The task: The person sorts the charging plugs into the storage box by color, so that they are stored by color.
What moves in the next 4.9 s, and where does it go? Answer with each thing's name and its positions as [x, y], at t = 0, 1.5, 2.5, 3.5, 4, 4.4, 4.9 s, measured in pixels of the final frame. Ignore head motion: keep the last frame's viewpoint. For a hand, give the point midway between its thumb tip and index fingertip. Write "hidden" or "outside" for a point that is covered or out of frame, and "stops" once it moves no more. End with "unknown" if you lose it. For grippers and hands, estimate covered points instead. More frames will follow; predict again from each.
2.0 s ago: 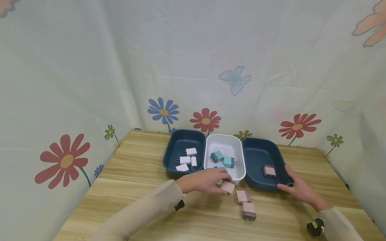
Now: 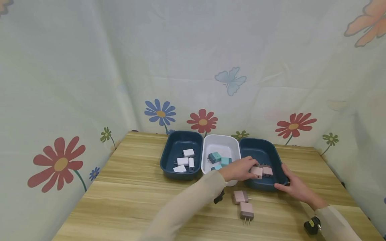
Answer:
pink charging plug: [257, 172] [263, 179] stops
left hand: [253, 170] [254, 170] [236, 191] [237, 198] [237, 197] [235, 196] [231, 194]

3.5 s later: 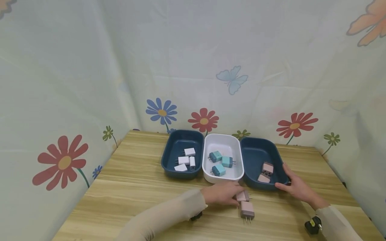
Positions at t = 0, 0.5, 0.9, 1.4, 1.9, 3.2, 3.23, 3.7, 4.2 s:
pink charging plug: [242, 196] [242, 196] [241, 196] [236, 195] [234, 193] [250, 173] [251, 172] [254, 169] [254, 168]
left hand: [238, 197] [238, 196] [236, 195] [232, 194] [230, 191] [246, 171] [246, 170] [250, 168] [250, 166]

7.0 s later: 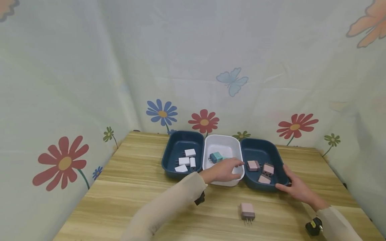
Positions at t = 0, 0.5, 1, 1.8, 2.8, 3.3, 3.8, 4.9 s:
pink charging plug: [247, 211] [247, 211] [247, 211] [249, 211] [248, 209] [246, 202] [247, 193] [254, 171]
left hand: [237, 168] [239, 181] [241, 197] [245, 206] [243, 207] [242, 201] [243, 190] [249, 171]

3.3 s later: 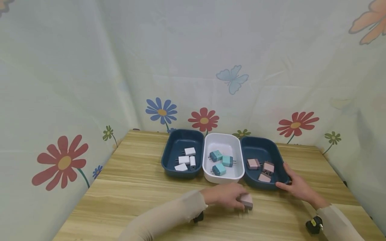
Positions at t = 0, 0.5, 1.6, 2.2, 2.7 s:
pink charging plug: [246, 201] [247, 191] [254, 170] [254, 167] hidden
left hand: [241, 199] [243, 189] [249, 170] [250, 167] unknown

